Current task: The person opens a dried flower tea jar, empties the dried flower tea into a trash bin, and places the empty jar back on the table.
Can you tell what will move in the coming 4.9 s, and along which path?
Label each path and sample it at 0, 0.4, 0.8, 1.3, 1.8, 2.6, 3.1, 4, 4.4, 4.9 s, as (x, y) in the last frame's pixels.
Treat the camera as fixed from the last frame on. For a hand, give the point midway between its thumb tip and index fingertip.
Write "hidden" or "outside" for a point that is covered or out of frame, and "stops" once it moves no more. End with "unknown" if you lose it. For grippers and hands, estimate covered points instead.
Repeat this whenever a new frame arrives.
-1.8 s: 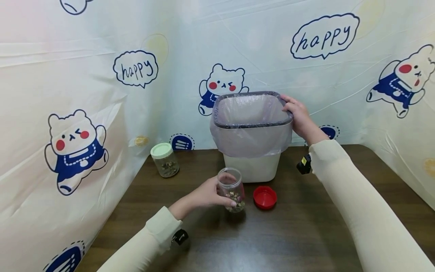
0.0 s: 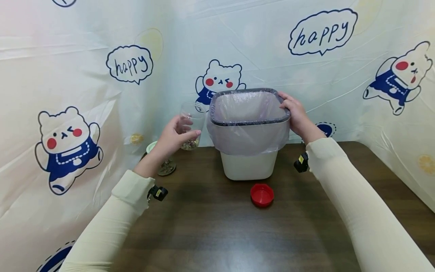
clear open plastic jar: (191, 128) (191, 113) (196, 105) (198, 101) (199, 98) (202, 95) (205, 94) (209, 93) stops
left hand: (189, 124) (188, 111) (192, 105) (194, 100) (195, 98) (197, 94) (199, 93) (204, 94) stops

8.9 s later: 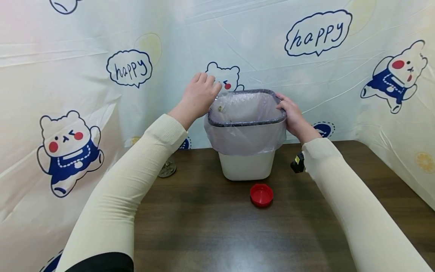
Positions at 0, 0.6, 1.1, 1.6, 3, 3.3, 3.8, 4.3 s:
clear open plastic jar: (215, 94) (217, 94) (219, 93) (219, 92) (225, 88) stops
left hand: (205, 92) (207, 92) (211, 90) (212, 88) (226, 86) stops

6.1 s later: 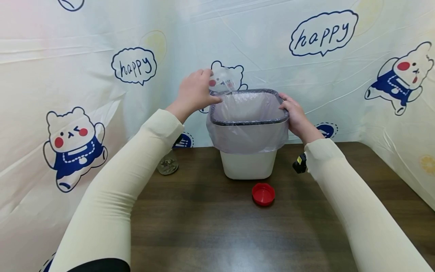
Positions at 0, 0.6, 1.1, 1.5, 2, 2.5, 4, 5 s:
clear open plastic jar: (215, 83) (207, 87) (200, 98) (194, 104) (196, 119) (199, 134) (221, 177) (230, 191)
left hand: (211, 87) (202, 90) (197, 96) (192, 104) (194, 117) (197, 131) (219, 177) (227, 193)

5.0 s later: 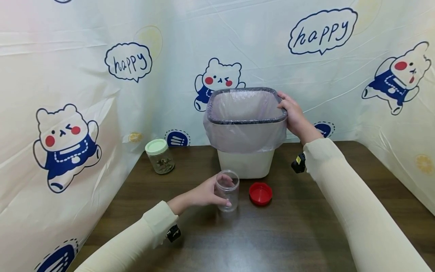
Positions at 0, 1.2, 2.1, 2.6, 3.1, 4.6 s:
clear open plastic jar: (227, 191) (232, 199) (236, 201) stops
left hand: (224, 193) (230, 200) (233, 203) (232, 202) (226, 197) (154, 141)

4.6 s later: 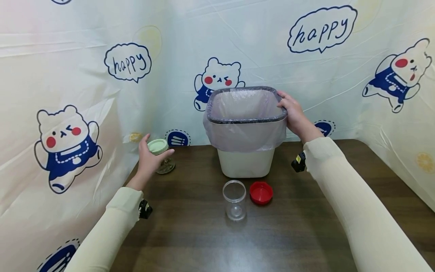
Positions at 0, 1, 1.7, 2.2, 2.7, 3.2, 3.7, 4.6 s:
tea jar with pale green lid: (160, 156) (160, 157) (161, 157) (164, 160) (169, 166) (181, 173) (188, 180) (196, 189)
left hand: (154, 141) (151, 150) (152, 151) (154, 155) (160, 161) (172, 169) (181, 175) (190, 186)
right hand: (272, 97) (272, 97) (271, 96) (271, 97) (271, 96) (272, 95) (277, 96) (273, 111)

